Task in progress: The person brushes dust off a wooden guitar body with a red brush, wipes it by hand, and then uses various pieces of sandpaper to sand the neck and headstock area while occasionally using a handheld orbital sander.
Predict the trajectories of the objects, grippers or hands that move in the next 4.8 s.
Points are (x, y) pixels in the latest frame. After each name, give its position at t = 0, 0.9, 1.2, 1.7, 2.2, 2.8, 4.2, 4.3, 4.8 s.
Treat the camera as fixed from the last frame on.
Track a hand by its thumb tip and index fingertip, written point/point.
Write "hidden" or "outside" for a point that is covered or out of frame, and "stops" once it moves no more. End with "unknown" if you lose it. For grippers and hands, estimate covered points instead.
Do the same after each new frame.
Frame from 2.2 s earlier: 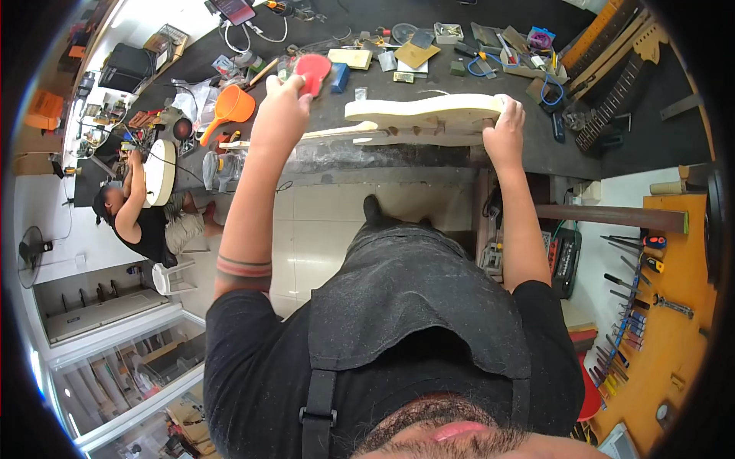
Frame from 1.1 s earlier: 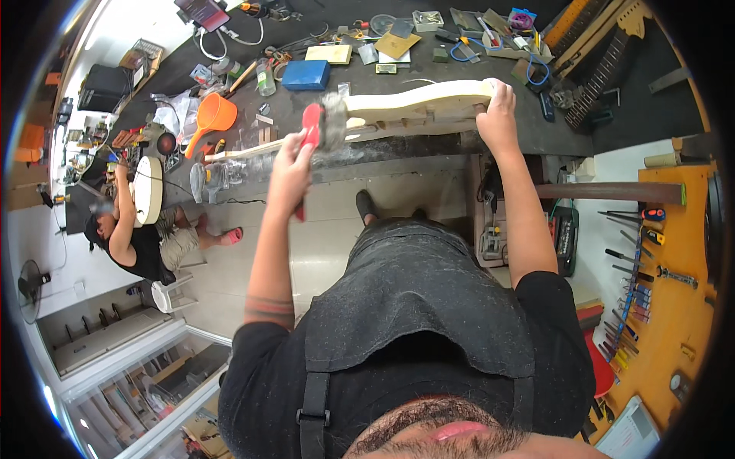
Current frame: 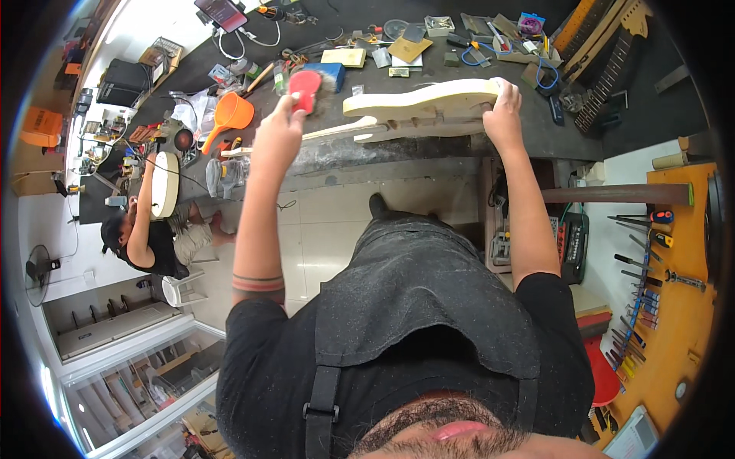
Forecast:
unfinished wooden guitar: (408, 109) (431, 111) (448, 110) (407, 92) (462, 104) (459, 108) (452, 103) (453, 104) (438, 109)
red dusting brush: (301, 94) (500, 40) (471, 42) (494, 32) (515, 121) (512, 129) (533, 113) stops
left hand: (299, 110)/(295, 97) (501, 50)/(505, 36) (470, 48)/(480, 38) (490, 79)/(487, 44) (460, 99)/(454, 83) (457, 92)/(447, 77) (441, 105)/(439, 87) (441, 108)/(438, 88) (402, 114)/(407, 91)
right hand: (487, 102)/(495, 77) (467, 98)/(500, 86) (477, 101)/(503, 88) (495, 76)/(516, 63) (519, 142)/(522, 137) (515, 142)/(513, 138) (533, 132)/(540, 122) (534, 131)/(538, 117) (516, 103)/(514, 90)

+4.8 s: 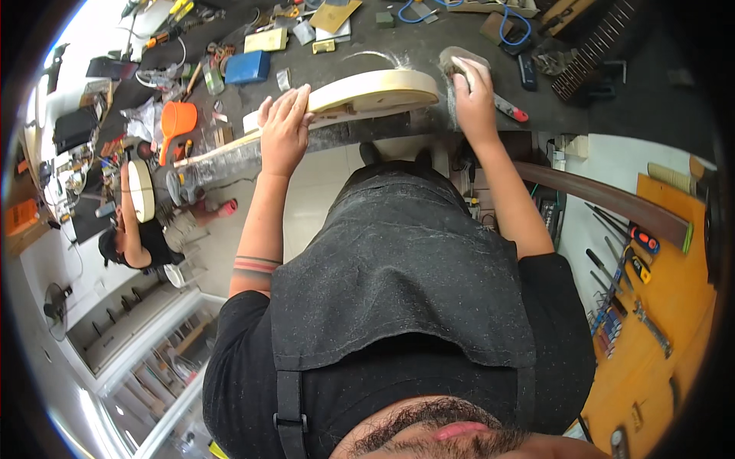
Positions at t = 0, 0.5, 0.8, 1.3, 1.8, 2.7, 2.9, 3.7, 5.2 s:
unfinished wooden guitar: (350, 98) (342, 100) (335, 103) (324, 109) (321, 105) (329, 104) (337, 114) (344, 133) (347, 107)
red dusting brush: (482, 87) (451, 68) stops
left hand: (308, 113)/(308, 87) (298, 114)/(297, 99) (293, 120)/(293, 111) (286, 126)/(289, 110) (302, 125)/(301, 95) (278, 138)/(271, 129) (271, 141)/(269, 132) (281, 151)/(278, 146) (279, 119)/(281, 106)
right hand: (457, 74)/(455, 58) (434, 96)/(433, 76) (472, 97)/(473, 68) (469, 78)/(466, 65) (419, 81)/(436, 65) (406, 88)/(418, 63) (410, 107)/(424, 78) (440, 128)/(429, 97) (448, 85)/(444, 88)

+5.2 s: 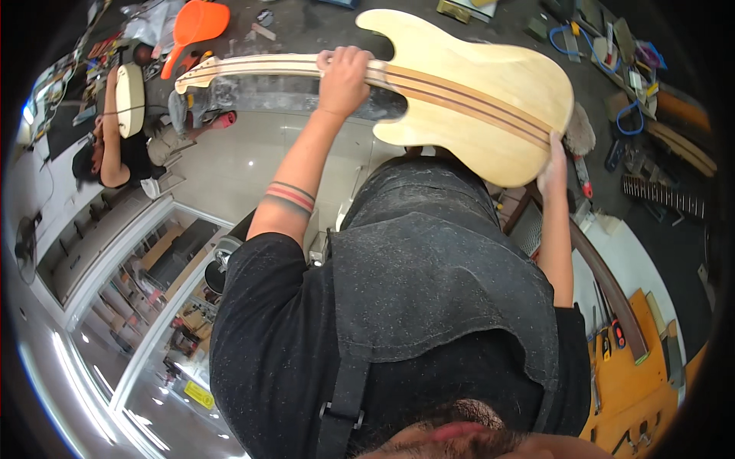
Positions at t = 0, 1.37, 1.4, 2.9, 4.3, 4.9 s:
unfinished wooden guitar: (448, 98) (306, 179) (306, 180) (344, 158) (359, 167) (369, 152)
left hand: (358, 73)/(369, 60) (149, 165)/(166, 134) (140, 170)/(160, 138) (226, 146)/(238, 157) (242, 149)/(228, 147) (238, 138)/(226, 129)
right hand: (552, 131)/(541, 122) (349, 193)/(328, 154) (349, 196)/(327, 159) (481, 154)/(471, 132) (418, 190)/(396, 154) (293, 243)/(248, 193)

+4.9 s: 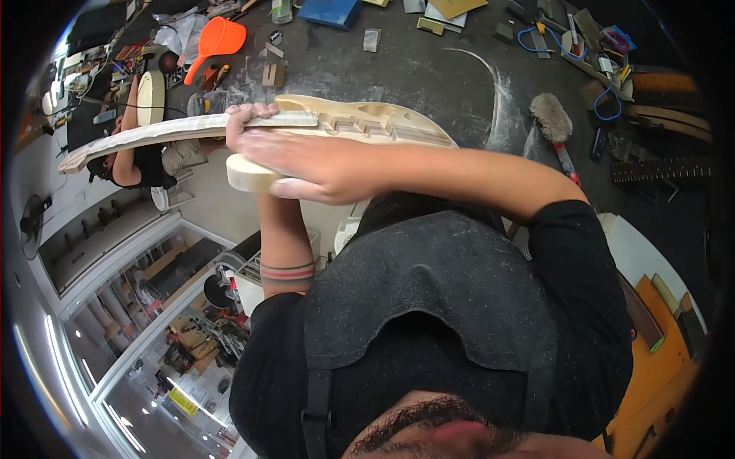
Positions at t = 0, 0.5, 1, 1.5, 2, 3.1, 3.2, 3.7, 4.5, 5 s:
unfinished wooden guitar: (350, 126) (350, 145) (343, 99) (344, 107) (354, 103) (379, 96) (376, 94) (373, 111) (401, 86) (370, 78)
left hand: (245, 113)/(236, 108) (246, 123)/(237, 128) (164, 175)/(178, 146) (210, 166)/(217, 153) (208, 172)/(213, 153) (217, 173)/(215, 141) (214, 171)/(215, 145) (229, 174)/(227, 155) (235, 87)/(247, 83) (198, 124)/(182, 111)
right hand: (276, 192)/(246, 148) (449, 136)/(442, 130) (495, 39)/(461, 46) (494, 52)/(463, 38) (507, 49)/(478, 45) (520, 54)/(509, 47) (521, 60)/(515, 49) (526, 120)/(529, 89) (537, 131)/(543, 109) (535, 85)/(526, 68)

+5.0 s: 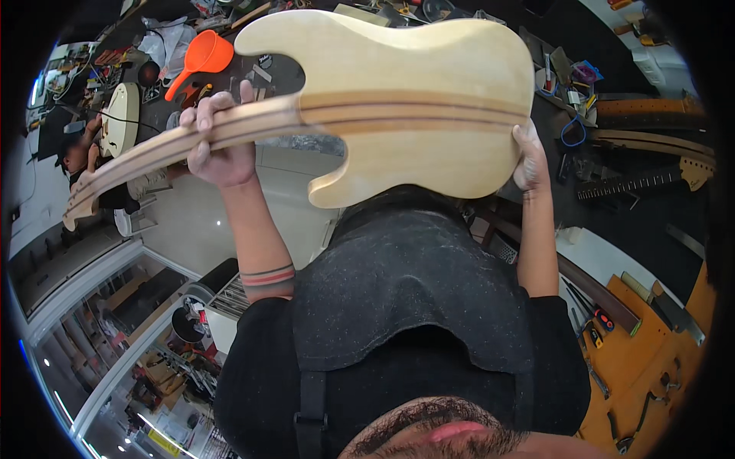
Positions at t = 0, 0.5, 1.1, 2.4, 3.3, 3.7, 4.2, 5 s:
unfinished wooden guitar: (385, 112) (367, 137) (375, 138) (413, 133) (408, 136) (412, 126) (423, 138) (468, 150)
left hand: (203, 142)/(185, 124) (190, 165)/(176, 150) (204, 154)/(201, 138) (309, 88)/(330, 86) (300, 101)/(316, 106) (308, 108)/(307, 114) (382, 166)/(390, 169) (392, 292)/(403, 297)
right hand: (519, 122)/(508, 106) (498, 161)/(505, 133) (498, 169)/(504, 146) (487, 126)/(503, 133) (409, 180)/(427, 149) (409, 179)/(424, 156) (352, 300)/(356, 299) (321, 293)/(329, 292)

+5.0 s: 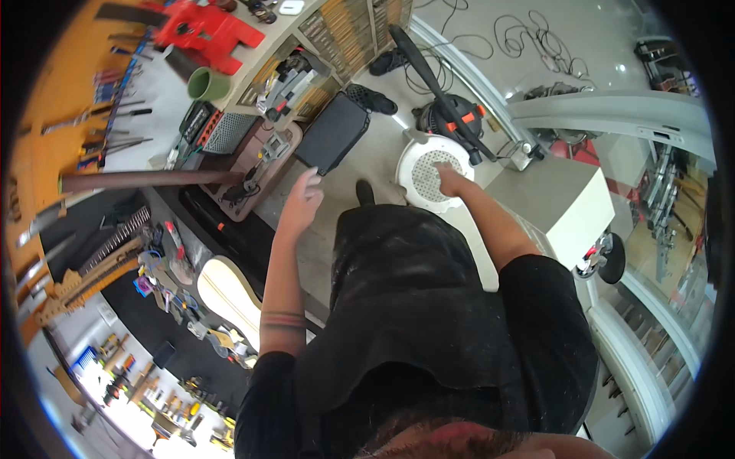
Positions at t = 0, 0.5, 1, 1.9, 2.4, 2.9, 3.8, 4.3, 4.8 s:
white plastic stool: (434, 173) (444, 152) stops
plastic drawer of small parts: (289, 84) (286, 72) (277, 70) stops
plastic sandpaper drawer: hidden hidden hidden hidden (336, 46) (349, 51) (361, 55) stops
dark sandpaper sheet: hidden hidden hidden hidden hidden hidden (363, 63) (359, 64) (355, 106)
left hand: (316, 192)/(312, 170) (292, 100)/(289, 93) (335, 154)/(336, 151) (332, 140)/(334, 142) (335, 139)/(337, 141) (341, 139)/(345, 141) (347, 140)/(350, 142) (345, 140)/(348, 141) (348, 103)/(347, 100)
right hand: (439, 179)/(434, 168) (352, 66)/(353, 65) (365, 45)/(362, 50) (382, 63)/(375, 65) (344, 40)/(344, 46) (364, 58)/(360, 59) (384, 69)/(395, 66) (369, 64)/(385, 59) (373, 101)/(374, 110)

